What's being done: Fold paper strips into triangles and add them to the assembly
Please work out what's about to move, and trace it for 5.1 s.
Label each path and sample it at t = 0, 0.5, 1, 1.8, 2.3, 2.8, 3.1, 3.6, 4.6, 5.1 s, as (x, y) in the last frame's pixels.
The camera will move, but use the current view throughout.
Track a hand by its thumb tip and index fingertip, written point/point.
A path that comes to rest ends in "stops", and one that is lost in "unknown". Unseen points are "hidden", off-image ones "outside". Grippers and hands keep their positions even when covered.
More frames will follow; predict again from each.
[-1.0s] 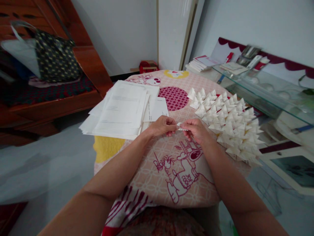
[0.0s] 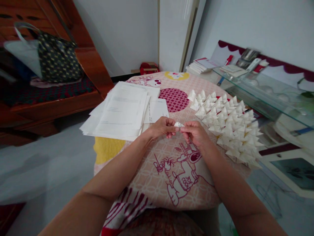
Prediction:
small folded white paper triangle: (179, 125) (179, 127) (178, 126) (179, 122) (176, 126) (176, 128) (175, 126) (175, 130) (173, 129) (173, 128)
left hand: (182, 130)/(175, 131) (180, 130)/(173, 132) (181, 126)/(174, 131) (178, 120)/(175, 126) (176, 125)/(177, 124) (175, 131)/(178, 127) (173, 130)/(176, 123) (175, 129)/(175, 128) (167, 127)/(171, 126) (168, 129)/(171, 125)
right hand: (180, 129)/(183, 133) (179, 131)/(186, 136) (178, 130)/(184, 137) (180, 127)/(183, 132) (183, 127)/(180, 122) (179, 128)/(176, 128) (178, 128)/(176, 129) (177, 129)/(175, 129) stops

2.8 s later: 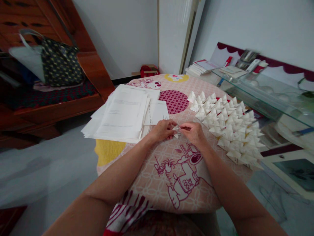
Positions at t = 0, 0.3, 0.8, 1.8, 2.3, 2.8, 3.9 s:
left hand: (175, 133)/(178, 129) (174, 131)/(176, 124) (175, 131)/(175, 130) (168, 129)/(171, 127) (168, 130)/(171, 127) (171, 127)/(171, 125) (172, 128)/(175, 124)

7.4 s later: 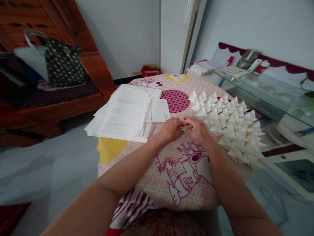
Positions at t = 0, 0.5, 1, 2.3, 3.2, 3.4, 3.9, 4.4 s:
left hand: (181, 130)/(183, 126) (181, 129)/(183, 127) (180, 130)/(182, 127) (174, 123)/(178, 118) (172, 122)/(177, 118) (164, 116)/(169, 113) (163, 122)/(164, 116) (164, 117)/(165, 120)
right hand: (190, 131)/(183, 128) (188, 130)/(185, 132) (189, 129)/(184, 131) (217, 105)/(216, 106) unknown

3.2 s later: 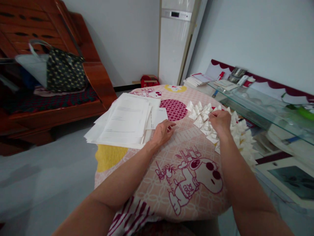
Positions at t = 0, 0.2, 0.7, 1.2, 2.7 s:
white printed paper strip: (159, 117) (161, 115) (162, 117) (165, 118) (178, 135)
left hand: (171, 129)/(176, 126) (164, 124)/(168, 120) (162, 129)/(163, 124) (164, 125)/(164, 127) (168, 134)/(165, 137)

